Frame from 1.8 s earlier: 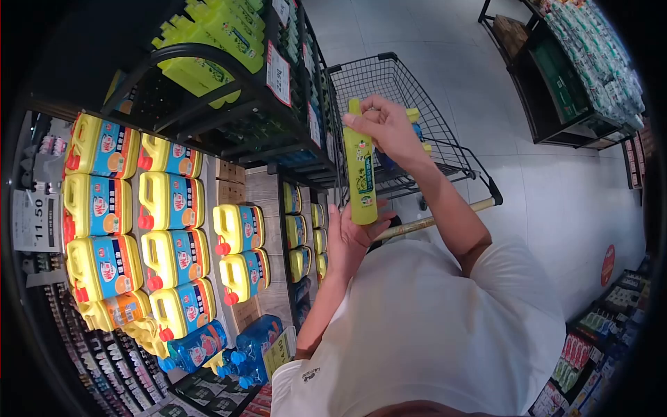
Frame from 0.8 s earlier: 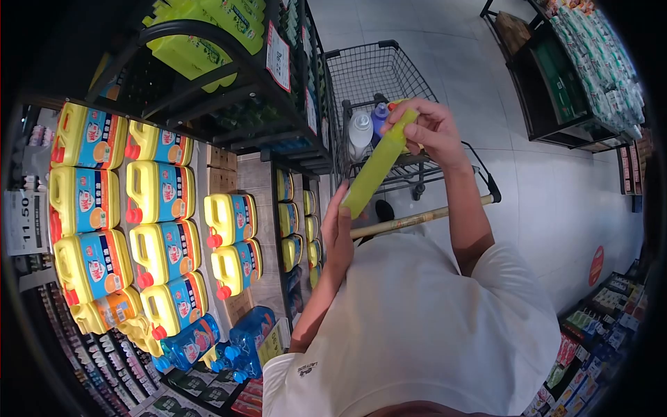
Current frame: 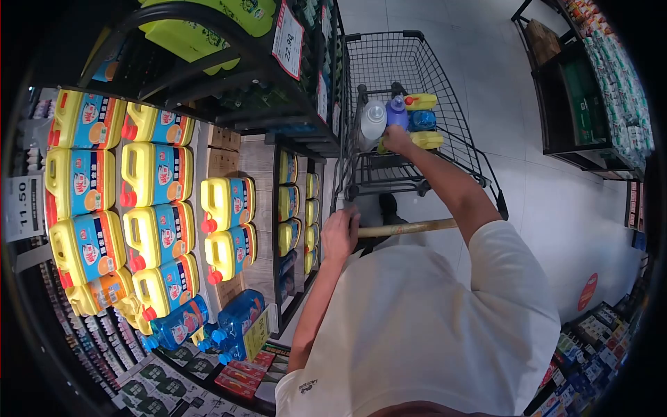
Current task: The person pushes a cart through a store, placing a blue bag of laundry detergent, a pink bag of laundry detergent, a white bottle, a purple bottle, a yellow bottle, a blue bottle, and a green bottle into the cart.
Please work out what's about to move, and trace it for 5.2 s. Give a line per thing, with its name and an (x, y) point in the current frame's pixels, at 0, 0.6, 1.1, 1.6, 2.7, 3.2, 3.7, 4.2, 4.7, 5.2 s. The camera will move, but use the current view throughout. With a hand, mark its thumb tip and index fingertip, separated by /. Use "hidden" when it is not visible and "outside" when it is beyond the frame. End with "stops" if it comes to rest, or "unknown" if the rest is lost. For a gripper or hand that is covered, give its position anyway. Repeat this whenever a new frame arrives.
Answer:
shopping cart: (409, 125) (407, 118) (405, 120) (404, 126) (426, 41) (428, 9) outside outside outside outside
slim green bottle: (384, 144) (381, 145) (384, 140) (325, 8) stops
left hand: (356, 217)/(353, 209) (355, 213)/(355, 206) (358, 215)/(356, 206) (365, 212)/(362, 205) (400, 87)/(391, 86) (404, 37)/(392, 44) outside/(386, 5) outside outside outside
right hand: (383, 140)/(382, 134) (382, 143)/(384, 142) (385, 142)/(389, 138) (470, 151)/(469, 146) (467, 78)/(472, 80) (458, 37)/(463, 40) outside/(451, 5) outside outside outside

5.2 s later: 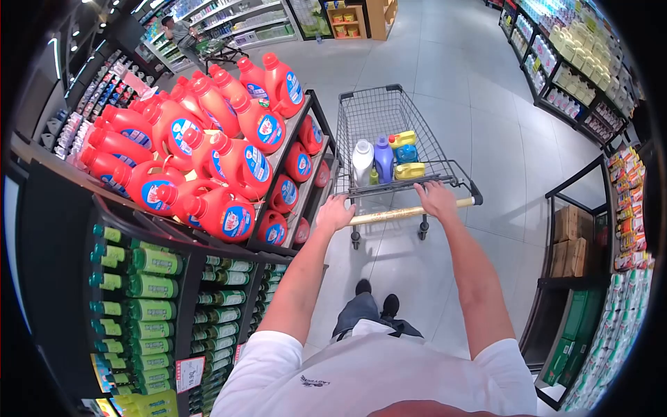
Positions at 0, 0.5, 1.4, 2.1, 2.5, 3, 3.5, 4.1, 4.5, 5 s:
shopping cart: (394, 149) (376, 102) (361, 58) (353, 41) (343, 37) (322, 34) (306, 34) (283, 35) (267, 38) (242, 44)
left hand: (354, 206)/(345, 195) (352, 145)/(344, 140) (346, 87)/(339, 86) (348, 68)/(339, 71) (343, 61)/(334, 66) (332, 52)/(324, 58) (321, 48)/(312, 55) (299, 46)/(291, 52) (282, 47)/(276, 54) (248, 53)/(247, 58)
right hand: (417, 185)/(427, 186) (405, 125)/(415, 129) (386, 70)/(396, 76) (378, 48)/(385, 53) (371, 42)/(376, 46) (359, 37)/(361, 40) (340, 30)/(342, 33) (311, 29)/(314, 31) (291, 31)/(294, 34) (265, 36)/(266, 38)

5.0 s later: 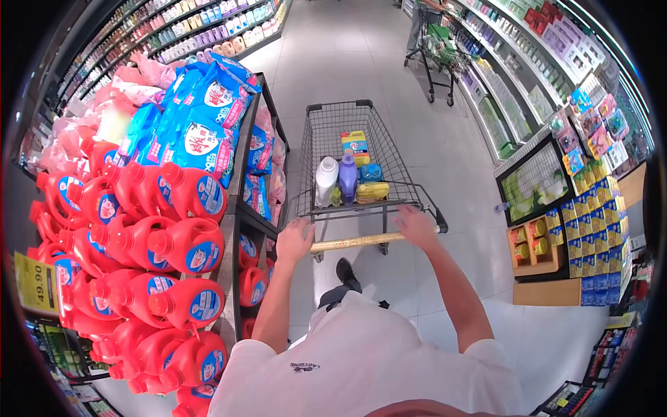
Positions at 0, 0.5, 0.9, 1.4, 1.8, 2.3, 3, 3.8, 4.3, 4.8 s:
shopping cart: (352, 169) (333, 131) (319, 128) (321, 127) (326, 133) (330, 162) (330, 189) (331, 160) (326, 151) (327, 130)
yellow jug with red cap: (355, 147) (355, 147) (355, 147) (355, 147) (355, 147) (345, 135) (347, 164) (346, 155) (341, 148) (309, 78)
left hand: (314, 226)/(308, 222) (302, 209)/(313, 215) (318, 174)/(324, 175) (329, 179)/(328, 182) (331, 192)/(329, 194) (334, 234)/(335, 234) (348, 265)/(349, 265) (338, 232)/(338, 232) (341, 211)/(340, 211) (345, 179)/(342, 180)
right hand: (395, 216)/(399, 210) (370, 172)/(371, 172) (341, 186)/(342, 180) (350, 186)/(349, 182) (345, 135)/(344, 138) (344, 126)/(343, 126) (353, 154)/(353, 154) (353, 156)/(351, 152) (351, 144)/(348, 142) (361, 114)/(356, 108)

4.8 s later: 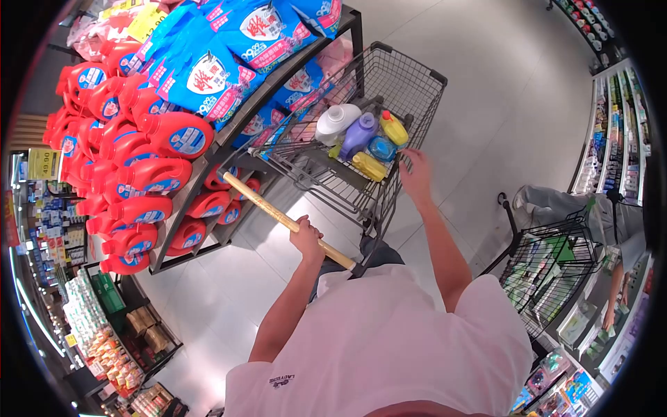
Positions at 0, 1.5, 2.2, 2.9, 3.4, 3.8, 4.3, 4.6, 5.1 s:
shopping cart: (360, 141) (335, 47) (386, 20) (380, 19) (353, 10) outside stops
blue detergent bag: (208, 78) (208, 78) (208, 78) (209, 80) (208, 78) (205, 69) outside outside outside
left hand: (307, 220)/(307, 216) (297, 111)/(285, 97) (328, 91)/(323, 80) (192, 57)/(179, 51) (192, 56)/(187, 60) (193, 57)/(191, 56) (201, 8)/outside outside (281, 40)/(276, 42)
right hand: (402, 164)/(405, 152) (407, 147)/(412, 155) (371, 125)/(372, 122) (397, 113)/(394, 99) (409, 91)/(410, 79) (390, 34)/(391, 25) outside outside outside

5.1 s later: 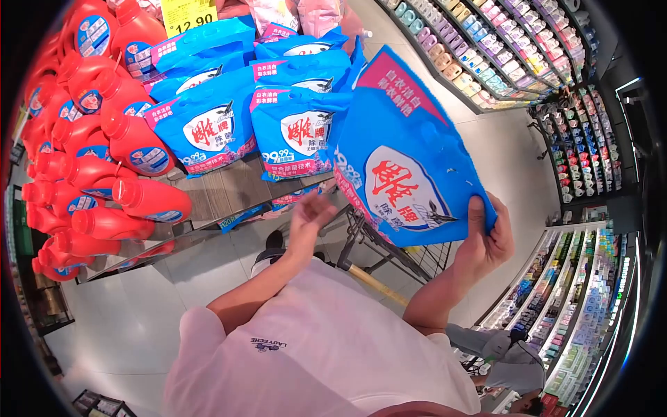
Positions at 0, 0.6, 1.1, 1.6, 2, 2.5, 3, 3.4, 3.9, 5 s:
shopping cart: (401, 255) (401, 255) (401, 255) (401, 255) (444, 221) (451, 226) (437, 224) (433, 225) (459, 229) (493, 174)
blue detergent bag: (406, 162) (424, 197) (461, 263) (472, 275) (509, 299) (521, 223) (471, 196) stops
left hand: (327, 209)/(318, 193) (381, 235)/(379, 207) (395, 265)/(397, 263) (413, 273)/(418, 249) (389, 286)/(390, 272) (371, 293)/(372, 285) (359, 300)/(358, 295) (359, 303)/(360, 298) (385, 294)/(383, 287) (438, 217)/(424, 210)
right hand: (476, 194)/(479, 192) (493, 217)/(502, 209) (507, 235)/(503, 227) (494, 303)/(495, 307) (521, 291)/(511, 303) (521, 216)/(513, 221) (456, 194)/(452, 203) (452, 213)/(452, 215) (452, 282)/(454, 279) (466, 215)/(462, 222)

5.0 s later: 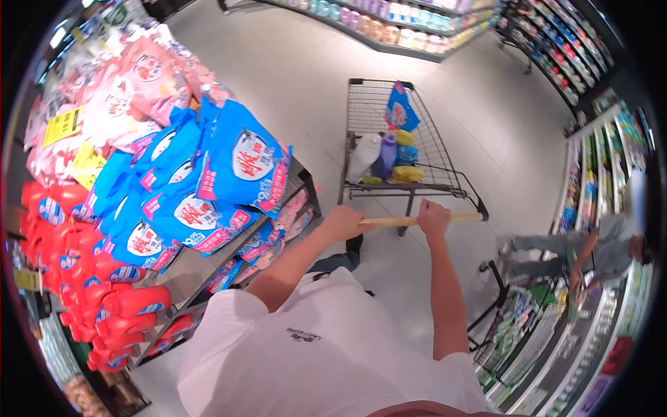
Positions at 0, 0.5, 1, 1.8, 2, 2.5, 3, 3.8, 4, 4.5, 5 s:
shopping cart: (396, 148) (378, 99) (364, 69) (354, 31) (339, 21) (304, 16) (281, 18) (256, 14) (253, 16) (239, 23) (227, 32)
left hand: (373, 226)/(357, 222) (376, 187)/(356, 190) (371, 141)/(360, 151) (354, 89)/(351, 102) (344, 73)/(341, 88) (322, 48)/(322, 60) (303, 40)/(300, 52) (271, 30)/(271, 39) (266, 29)/(265, 38) (256, 29)/(256, 38) (249, 28)/(250, 38)
right hand: (424, 200)/(426, 209) (417, 159)/(421, 169) (406, 122)/(412, 131) (386, 76)/(392, 82) (374, 61)/(381, 67) (348, 45)/(354, 49) (324, 38)/(334, 38) (287, 29)/(297, 31) (282, 31)/(291, 32) (273, 29)/(280, 30) (267, 25)/(270, 26)

